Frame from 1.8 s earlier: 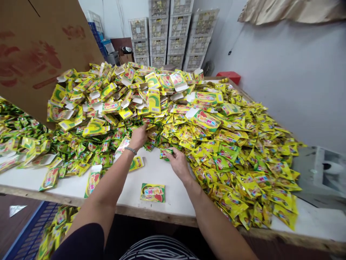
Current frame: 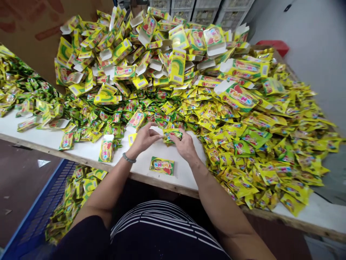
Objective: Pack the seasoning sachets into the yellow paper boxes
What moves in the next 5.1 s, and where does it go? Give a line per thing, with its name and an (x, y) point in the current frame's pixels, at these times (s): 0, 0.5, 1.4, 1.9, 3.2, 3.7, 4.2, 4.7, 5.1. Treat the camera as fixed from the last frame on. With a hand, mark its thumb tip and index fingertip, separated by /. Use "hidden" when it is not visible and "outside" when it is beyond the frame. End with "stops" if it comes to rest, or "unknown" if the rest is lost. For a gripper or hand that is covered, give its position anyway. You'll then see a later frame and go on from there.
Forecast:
yellow paper box: (133, 139) (152, 136) (162, 144) (162, 142) (160, 144) (154, 145) (159, 170) stops
left hand: (163, 138)/(158, 127) (157, 140)/(154, 137) (167, 147)/(167, 140) (168, 145)/(167, 138) (163, 137)/(156, 129) (159, 135)/(154, 130) (168, 157)/(168, 147) (163, 118)/(155, 115) (156, 117)/(148, 118)
right hand: (169, 135)/(170, 132) (172, 133)/(172, 132) (169, 135)/(171, 129) (168, 132)/(166, 136) (165, 134)/(163, 133) (162, 142)/(158, 134) (176, 129)/(175, 133) (172, 135)/(175, 131) (175, 129)/(176, 132)

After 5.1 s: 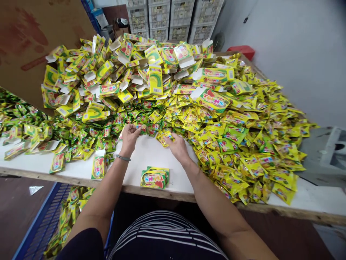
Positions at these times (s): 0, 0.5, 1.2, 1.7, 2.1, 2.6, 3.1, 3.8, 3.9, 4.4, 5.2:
yellow paper box: (123, 132) (123, 132) (123, 132) (123, 132) (123, 132) (123, 132) (150, 148) (152, 151) (151, 150) (151, 151) (149, 148)
green and yellow seasoning sachets: (165, 138) (161, 138) (162, 139) (158, 142) (162, 144) (169, 138) (169, 138) (164, 140) (164, 139) (164, 140) hidden
left hand: (144, 127)/(136, 129) (157, 141)/(151, 142) (157, 143)/(154, 139) (156, 143)/(154, 139) (149, 138)/(144, 138) (138, 136)/(132, 138) (154, 153)/(147, 145) (157, 151)/(156, 146) (156, 150)/(156, 145) (156, 148)/(156, 145) (151, 141)/(152, 140)
right hand: (163, 137)/(166, 139) (162, 136)/(161, 136) (165, 135)/(167, 136) (158, 140)/(160, 140) (157, 142)/(160, 142) (164, 136)/(167, 137) (164, 137)/(166, 136) (160, 141)/(162, 141) (160, 141)/(162, 140) (160, 143)/(160, 142) (155, 140)/(155, 145)

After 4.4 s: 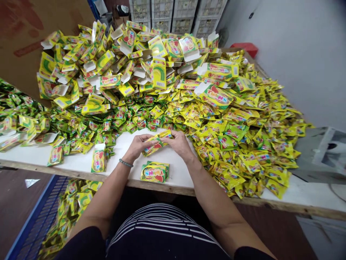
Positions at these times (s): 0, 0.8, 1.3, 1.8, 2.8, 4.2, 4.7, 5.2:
yellow paper box: (153, 145) (151, 143) (151, 142) (151, 145) (147, 144) (162, 176) stops
yellow paper box: (99, 160) (99, 160) (99, 160) (99, 160) (99, 160) (142, 136) (151, 143) (150, 148)
yellow seasoning sachet: hidden hidden hidden hidden (168, 138) (164, 137) (164, 142) (159, 141)
left hand: (157, 143)/(157, 139) (153, 135)/(154, 135) (153, 136)/(152, 128) (153, 136)/(148, 132) (150, 135)/(145, 133) (143, 141)/(136, 131) (151, 141)/(149, 138) (154, 144)/(152, 142)
right hand: (161, 138)/(161, 137) (156, 135)/(156, 140) (156, 137)/(155, 133) (157, 136)/(152, 135) (156, 140)/(152, 130) (162, 134)/(165, 134) (162, 139)/(162, 139) (158, 143)/(157, 143)

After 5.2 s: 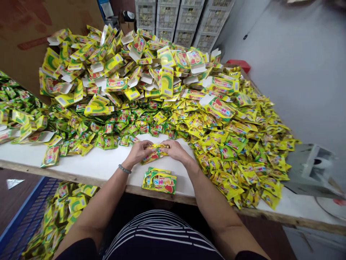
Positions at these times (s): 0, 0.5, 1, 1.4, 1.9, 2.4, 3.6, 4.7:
yellow paper box: (153, 154) (149, 152) (146, 148) (151, 150) (156, 150) (154, 150) (151, 149) (154, 150)
yellow seasoning sachet: (162, 147) (156, 142) hidden hidden hidden hidden hidden hidden
green seasoning sachet: hidden hidden (165, 129) (161, 140) (163, 140) hidden hidden hidden
left hand: (157, 150)/(154, 147) (154, 146)/(151, 144) (150, 142)/(146, 141) (155, 145)/(153, 142) (159, 147)/(157, 143) (160, 149)/(158, 142) (154, 140)/(150, 137) (156, 142)/(152, 137)
right hand: (161, 149)/(159, 149) (158, 142)/(155, 136) (165, 129)/(164, 128) (162, 141)/(163, 141) (162, 139)/(167, 142) (159, 141)/(160, 145) (155, 142)/(154, 143) (158, 141)/(157, 140)

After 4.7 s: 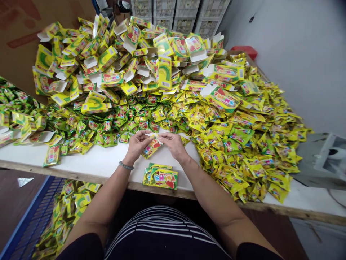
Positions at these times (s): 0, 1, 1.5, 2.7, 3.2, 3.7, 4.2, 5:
yellow paper box: (161, 165) (161, 165) (161, 165) hidden (129, 159) hidden hidden hidden
yellow paper box: (148, 174) (148, 174) (148, 174) hidden (129, 155) hidden hidden hidden
yellow paper box: (164, 179) (164, 179) (164, 179) hidden (129, 151) hidden hidden hidden
yellow paper box: (152, 146) (152, 149) (163, 171) (149, 153) (128, 147) hidden hidden hidden
left hand: (154, 138)/(151, 133) (156, 139)/(150, 133) (167, 180)/(164, 166) (159, 159)/(148, 142) (128, 173)/(118, 153) (115, 150)/(111, 151) (155, 141)/(152, 135) (163, 140)/(159, 138)
right hand: (157, 136)/(156, 135) (163, 134)/(157, 133) (178, 141)/(176, 137) (147, 160)/(145, 139) (162, 140)/(162, 128) (172, 140)/(171, 138) (164, 141)/(164, 141) (161, 139)/(164, 138)

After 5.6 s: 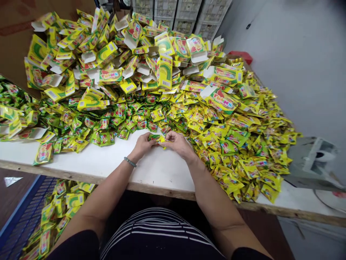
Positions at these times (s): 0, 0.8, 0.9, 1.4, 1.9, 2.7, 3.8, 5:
yellow paper box: hidden hidden hidden hidden hidden (152, 167) (154, 171) (147, 178)
green and yellow seasoning sachets: (158, 139) (160, 140) (159, 139) (159, 140) (160, 139) (165, 153) (163, 156) hidden
left hand: (160, 139)/(155, 139) (160, 136)/(156, 139) (159, 134)/(158, 138) (162, 144)/(156, 134) (115, 91)/(112, 72) (146, 155)/(137, 158) (162, 171)/(156, 164) (148, 176)/(144, 165)
right hand: (160, 143)/(167, 140) (163, 134)/(166, 136) (162, 134)/(166, 136) (154, 138)/(154, 139) (157, 135)/(158, 134) (160, 152)/(163, 150) (159, 157)/(159, 156) (151, 171)/(150, 166)

